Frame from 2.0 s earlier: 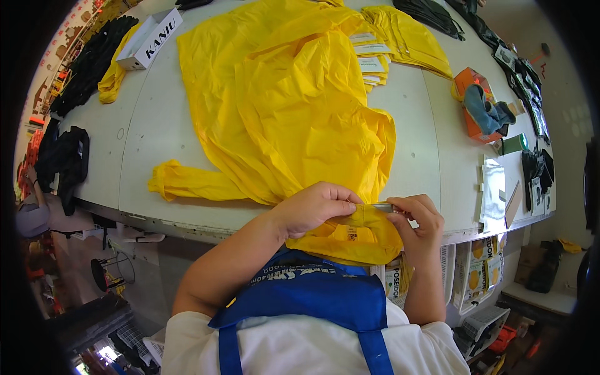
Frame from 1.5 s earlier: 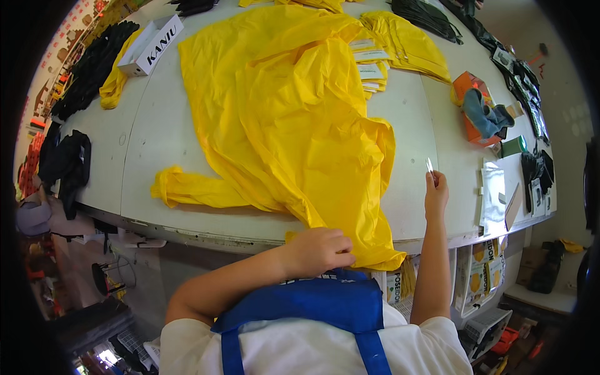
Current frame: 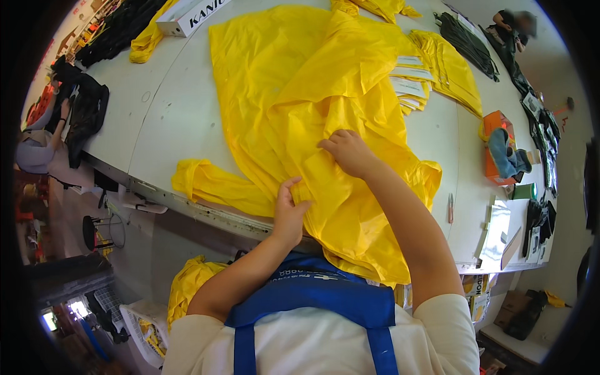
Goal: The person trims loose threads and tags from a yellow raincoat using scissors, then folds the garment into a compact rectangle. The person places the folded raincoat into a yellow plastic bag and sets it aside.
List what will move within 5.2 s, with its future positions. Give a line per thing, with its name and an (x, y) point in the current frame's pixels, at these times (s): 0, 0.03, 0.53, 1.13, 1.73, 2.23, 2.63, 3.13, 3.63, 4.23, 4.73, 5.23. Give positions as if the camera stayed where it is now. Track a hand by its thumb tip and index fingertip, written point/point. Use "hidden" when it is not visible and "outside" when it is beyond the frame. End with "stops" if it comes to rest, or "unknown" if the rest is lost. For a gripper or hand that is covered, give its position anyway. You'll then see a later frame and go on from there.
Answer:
yellow raincoat: (314, 136) (314, 137) (314, 140) (318, 145) (323, 148) (320, 145) (321, 147) (318, 150) stops
small metal thread snips: (450, 208) (450, 208) (450, 208) (450, 208) (450, 208) (450, 208) (452, 206) (425, 178) (350, 199) (345, 200) (345, 204) (338, 207)
left hand: (307, 204)/(296, 179) (303, 207)/(291, 180) (279, 194)/(267, 179) (339, 203)/(333, 196) (342, 205)/(336, 199) (335, 204)/(329, 202) (337, 205)/(333, 200) (329, 203)/(328, 204) (332, 201)/(330, 200) (333, 201)/(329, 200) (323, 196)/(320, 194) (324, 199)/(322, 196)
right hand: (338, 153)/(326, 147) (337, 153)/(327, 150) (369, 190)/(362, 186) (355, 196)/(354, 192) (351, 201)/(354, 198) (385, 193)/(396, 182) (448, 212)/(456, 209) (425, 184)/(425, 173) (361, 205)/(359, 191) (355, 207)/(354, 194) (356, 211)/(356, 198) (349, 212)/(348, 202)

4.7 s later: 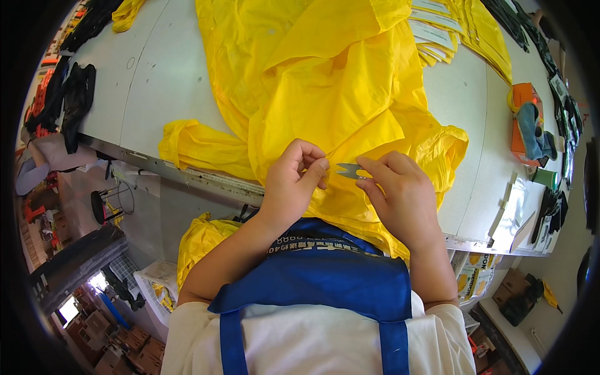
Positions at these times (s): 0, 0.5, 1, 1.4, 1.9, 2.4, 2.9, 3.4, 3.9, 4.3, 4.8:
small metal thread snips: (353, 171) (344, 175) (364, 170) (346, 184) (350, 184) (350, 184) (349, 183) (346, 181) (351, 183) (388, 172) (387, 177)
left hand: (325, 162)/(321, 159) (327, 165)/(324, 162) (292, 226)/(298, 210) (317, 177)/(324, 180) (321, 179)/(319, 189) (319, 177)/(317, 188) (321, 178)/(318, 188) (321, 176)/(319, 187) (322, 178)/(320, 189) (326, 184)/(323, 191) (297, 128)/(285, 107)
right hand: (366, 184)/(367, 167) (357, 184)/(356, 172) (371, 182)/(373, 165) (360, 196)/(359, 176) (361, 195)/(362, 174) (361, 195)/(360, 176) (359, 195)/(361, 174) (356, 195)/(357, 175) (359, 196)/(360, 175) (375, 182)/(378, 169) (364, 178)/(374, 192)

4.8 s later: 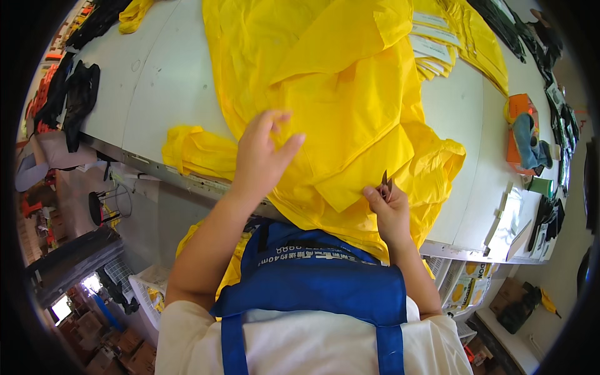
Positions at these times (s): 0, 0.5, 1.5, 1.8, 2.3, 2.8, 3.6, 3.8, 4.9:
yellow raincoat: (323, 111) (326, 109) (337, 92) (327, 95) (257, 109) (256, 121) (320, 128) (322, 126) (319, 134)
small metal thread snips: (385, 187) (383, 215) (519, 195) (295, 209) (289, 226) (393, 148) (422, 191) (431, 192) (430, 220)
left hand: (301, 139)/(290, 119) (290, 118)/(269, 91) (232, 105)/(214, 104) (228, 114)/(239, 106) (230, 151)/(241, 140) outside (320, 172)/(324, 146) (323, 166)/(331, 147) (332, 155)/(336, 139)
right hand: (364, 188)/(373, 202) (358, 215)/(375, 221) (530, 194)/(526, 183) (315, 200)/(299, 191) (293, 214)/(290, 220) (398, 157)/(388, 153) (405, 200)/(409, 191) (414, 206)/(416, 189) (421, 226)/(422, 211)

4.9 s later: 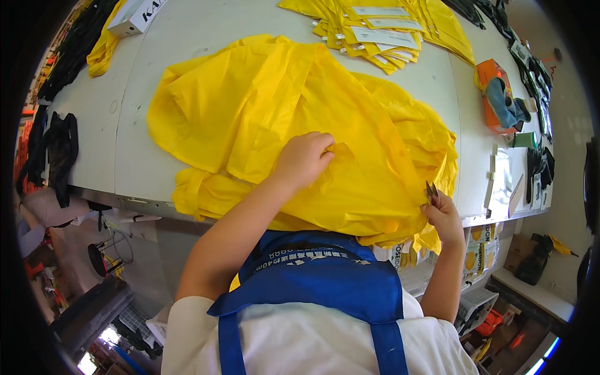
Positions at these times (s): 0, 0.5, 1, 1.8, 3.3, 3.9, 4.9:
yellow raincoat: (314, 141) (314, 139) (311, 139) (287, 147) (297, 146) (290, 142) (211, 166)
small metal thread snips: (432, 195) (371, 161) (401, 154) (374, 121) (418, 135) (452, 121) (452, 121)
left hand: (329, 158)/(330, 142) (335, 195)/(340, 192) (278, 146)/(270, 132) (197, 161)/(188, 133) (356, 164)/(361, 160) (277, 161)/(285, 152) (275, 205)/(261, 194)
right hand: (425, 203)/(422, 189) (375, 170)/(378, 157) (390, 165)/(404, 162) (374, 132)/(382, 126) (416, 140)/(420, 126) (401, 154)/(393, 123) (263, 198)/(259, 185)

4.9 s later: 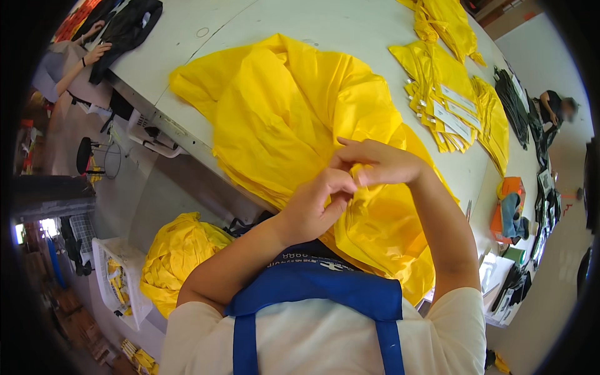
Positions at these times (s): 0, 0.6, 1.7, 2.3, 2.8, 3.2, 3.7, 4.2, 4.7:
yellow raincoat: (314, 141) (307, 142) (290, 137) (285, 138) (289, 134) (290, 134) (285, 145) (294, 148) (313, 154)
left hand: (344, 202)/(348, 187) (324, 174)/(328, 159) (245, 160)/(239, 152) (244, 143)/(241, 141) (308, 165)/(309, 164) (321, 178)/(319, 175) (262, 188)/(275, 192) (213, 176)/(211, 168) (282, 166)/(253, 144)
right hand: (353, 190)/(337, 180) (380, 153)/(385, 139) (306, 205)/(301, 201) (322, 204)/(316, 198) (337, 169)/(348, 161) (341, 174)/(350, 168) (396, 149)/(400, 148) (428, 166)/(428, 167) (387, 168)/(388, 158)

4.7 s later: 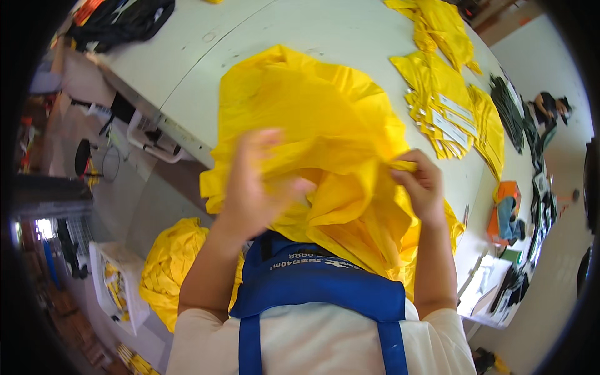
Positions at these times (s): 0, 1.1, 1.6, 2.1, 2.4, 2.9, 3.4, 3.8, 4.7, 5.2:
yellow raincoat: (323, 159) (394, 180) (411, 156) (400, 148) (354, 174) (351, 170) (347, 171) (343, 168) (351, 181) (353, 176)
left hand: (298, 170)/(271, 149) (358, 75)/(382, 60) (460, 11)/(480, 8) unknown
right hand: (392, 172)/(393, 162) (403, 149)/(389, 147) (431, 164)/(421, 165) (447, 260)/(443, 264) (401, 261)/(399, 260) (398, 253)/(397, 247) (393, 250)/(390, 247) (398, 250)/(399, 244) (367, 217)/(370, 215) (369, 217)/(375, 216)

